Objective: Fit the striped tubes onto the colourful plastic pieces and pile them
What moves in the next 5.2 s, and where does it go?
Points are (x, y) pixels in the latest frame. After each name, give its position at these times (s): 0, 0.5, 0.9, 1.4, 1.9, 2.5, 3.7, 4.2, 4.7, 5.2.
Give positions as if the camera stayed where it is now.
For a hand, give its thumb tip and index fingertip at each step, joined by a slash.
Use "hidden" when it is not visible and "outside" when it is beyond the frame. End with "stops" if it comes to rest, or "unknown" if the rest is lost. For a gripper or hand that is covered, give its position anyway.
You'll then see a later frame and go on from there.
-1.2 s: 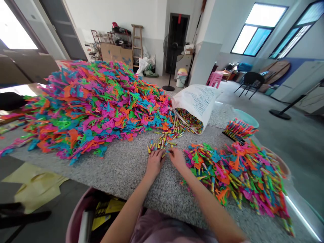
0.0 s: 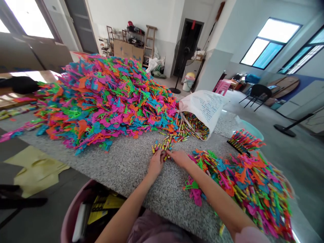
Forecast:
bunch of striped tubes: (165, 153) (167, 155) (166, 159) (166, 160) (156, 157) (171, 157) (171, 170) (207, 187) (218, 193) (229, 188)
orange plastic piece: hidden hidden hidden hidden hidden hidden (153, 150) (192, 176) (207, 183) (200, 183)
left hand: (164, 155)/(165, 151) (160, 152)/(162, 148) (165, 156)/(169, 152) (158, 155)/(158, 152) (152, 159)/(155, 156) (131, 129)/(120, 120) (156, 152)/(153, 154) (193, 180)/(191, 173) (203, 183)/(201, 176) (201, 177)/(195, 181)
right hand: (175, 157)/(167, 151) (166, 160)/(167, 159) (164, 159)/(164, 160) (165, 162)/(161, 156) (160, 156)/(157, 158) (164, 157)/(164, 157) (167, 172)/(167, 168) (196, 186)/(193, 184) (204, 187)/(204, 186) (212, 185)/(210, 185)

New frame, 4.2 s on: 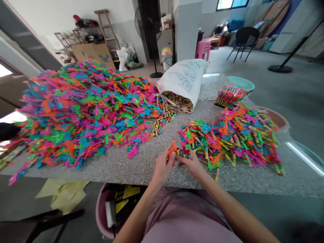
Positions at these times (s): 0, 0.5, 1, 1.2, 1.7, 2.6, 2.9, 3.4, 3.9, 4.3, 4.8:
bunch of striped tubes: (183, 153) (193, 155) (199, 149) (197, 157) (197, 157) (206, 142) (188, 149) (193, 152) (193, 156) (190, 156) (189, 158)
orange plastic piece: (172, 150) (186, 150) (179, 152) (176, 151) (178, 152) (207, 125) hidden hidden hidden hidden hidden
orange plastic piece: hidden hidden hidden hidden hidden hidden (154, 145) (173, 151) (176, 152) stops
left hand: (173, 152)/(173, 147) (184, 151)/(184, 146) (180, 147)/(178, 152) (176, 145)/(175, 148) (183, 150)/(178, 150) (148, 135)/(142, 136) (156, 144)/(153, 144) (174, 149)/(175, 148) (179, 150)/(179, 148) (179, 150)/(179, 148) (182, 148)/(180, 149)
right hand: (177, 156)/(176, 155) (186, 154)/(187, 153) (189, 150)/(190, 151) (189, 158)/(187, 153) (191, 159)/(187, 153) (206, 143)/(204, 137) (181, 150)/(182, 149) (184, 151)/(182, 149) (191, 158)/(186, 149) (191, 159)/(185, 148) (193, 160)/(184, 148)

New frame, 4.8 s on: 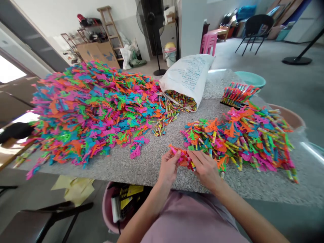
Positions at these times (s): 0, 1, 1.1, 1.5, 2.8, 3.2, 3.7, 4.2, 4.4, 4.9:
bunch of striped tubes: (191, 162) (186, 152) (188, 153) (198, 158) (199, 163) (199, 164) (199, 162) (204, 149) (205, 153) (207, 156)
pink plastic piece: hidden (175, 153) (175, 154) (179, 157) (182, 159) (183, 158) (184, 155) hidden hidden hidden
blue plastic piece: hidden (171, 156) (171, 154) (173, 149) (179, 151) (181, 151) (183, 148) (189, 154) (188, 155) (192, 162)
left hand: (183, 152)/(182, 152) (176, 159)/(171, 153) (176, 157)/(172, 151) (179, 153)/(178, 152) (184, 155)/(181, 155) (186, 153)/(183, 152) (188, 151)/(184, 151) (189, 153)/(192, 155) (187, 152)/(189, 157) (191, 157)/(193, 167)
right hand: (196, 164)/(186, 151) (180, 154)/(180, 150) (181, 154)/(180, 151) (188, 156)/(188, 155) (188, 162)/(189, 165) (189, 162)/(191, 165) (189, 161)/(191, 165) (194, 149)/(194, 150) (195, 151)/(193, 150) (196, 154)/(197, 152)

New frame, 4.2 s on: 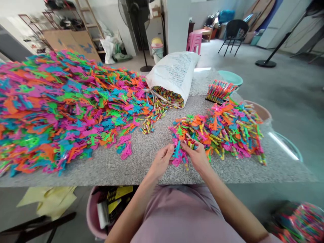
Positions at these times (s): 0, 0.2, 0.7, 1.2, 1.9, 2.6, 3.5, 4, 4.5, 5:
bunch of striped tubes: (191, 143) (192, 146) (194, 149) (198, 149) (191, 146) (193, 134) (183, 152) (180, 152) (208, 130) (168, 143)
blue plastic piece: (177, 149) (176, 150) (180, 156) (180, 155) (180, 154) hidden hidden hidden hidden hidden
pink plastic piece: (126, 151) (126, 151) (126, 151) (126, 151) (126, 151) (124, 151) (162, 149) (160, 145) (196, 122) (197, 120)
pink plastic piece: hidden hidden hidden hidden hidden hidden hidden hidden (118, 142) (154, 146)
left hand: (177, 148)/(180, 150) (175, 147)/(177, 151) (179, 152)/(181, 161) (185, 153)/(192, 150) (181, 150)/(180, 148) (129, 153)/(124, 153) (166, 146)/(164, 145) (166, 146)/(168, 144) (122, 143)/(115, 143) (155, 148)/(155, 148)
right hand: (182, 143)/(182, 145) (182, 145)/(181, 144) (183, 148)/(184, 146) (187, 150)/(189, 148) (182, 145)/(180, 144) (185, 133)/(185, 131) (175, 150)/(173, 145) (170, 153)/(168, 149) (205, 127)/(208, 121) (159, 144)/(161, 145)

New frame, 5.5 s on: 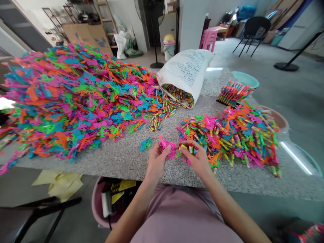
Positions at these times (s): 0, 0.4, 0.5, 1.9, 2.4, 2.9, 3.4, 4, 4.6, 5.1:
bunch of striped tubes: (189, 148) (190, 150) (190, 149) (183, 149) (194, 144) (195, 146) (193, 149) (198, 140) (181, 147) (195, 149)
pink plastic piece: (168, 147) (171, 149) (171, 149) (213, 121) (213, 121) (213, 121) (213, 121) hidden hidden hidden
green and blue plastic pieces: (146, 144) (146, 144) (146, 144) (153, 141) (172, 138) (174, 140) (175, 144) hidden hidden hidden
orange and green plastic pieces: hidden hidden hidden hidden hidden hidden hidden hidden (166, 141) (174, 146)
left hand: (171, 146)/(169, 145) (174, 147)/(171, 146) (175, 147)/(171, 146) (152, 139)/(153, 144) (175, 142)/(174, 140) (177, 145)/(175, 144) (177, 147)/(177, 146) (135, 130)/(132, 126) (165, 143)/(164, 140) (178, 145)/(173, 142)
right hand: (181, 148)/(181, 146) (183, 148)/(183, 144) (183, 148)/(183, 144) (179, 148)/(176, 146) (187, 140)/(183, 140) (186, 142)/(183, 145) (184, 147)/(181, 150) (195, 140)/(196, 136) (173, 145)/(170, 143) (187, 147)/(183, 144)

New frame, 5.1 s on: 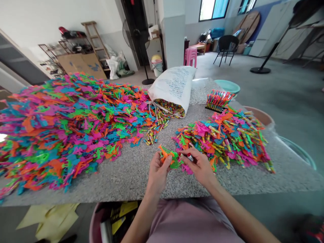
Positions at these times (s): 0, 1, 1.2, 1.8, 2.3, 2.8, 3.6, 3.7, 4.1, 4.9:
bunch of striped tubes: (189, 157) hidden hidden hidden (192, 154) (194, 152) (198, 159) (195, 159) hidden hidden
orange and green plastic pieces: (170, 157) (200, 124) hidden hidden hidden hidden hidden hidden hidden hidden
orange and pink plastic pieces: hidden hidden (133, 142) (134, 171) (177, 154) (175, 152) (177, 154) (177, 153) (208, 121) hidden
left hand: (173, 156)/(169, 154) (145, 140)/(140, 137) (136, 142)/(133, 139) (127, 165)/(130, 166) (168, 153)/(172, 149) (182, 155)/(179, 152) (186, 157)/(182, 157) (185, 158)/(183, 158) (158, 141)/(150, 133) (143, 156)/(140, 151)
right hand: (182, 157)/(179, 154) (204, 135)/(203, 129) (198, 149)/(194, 139) unknown

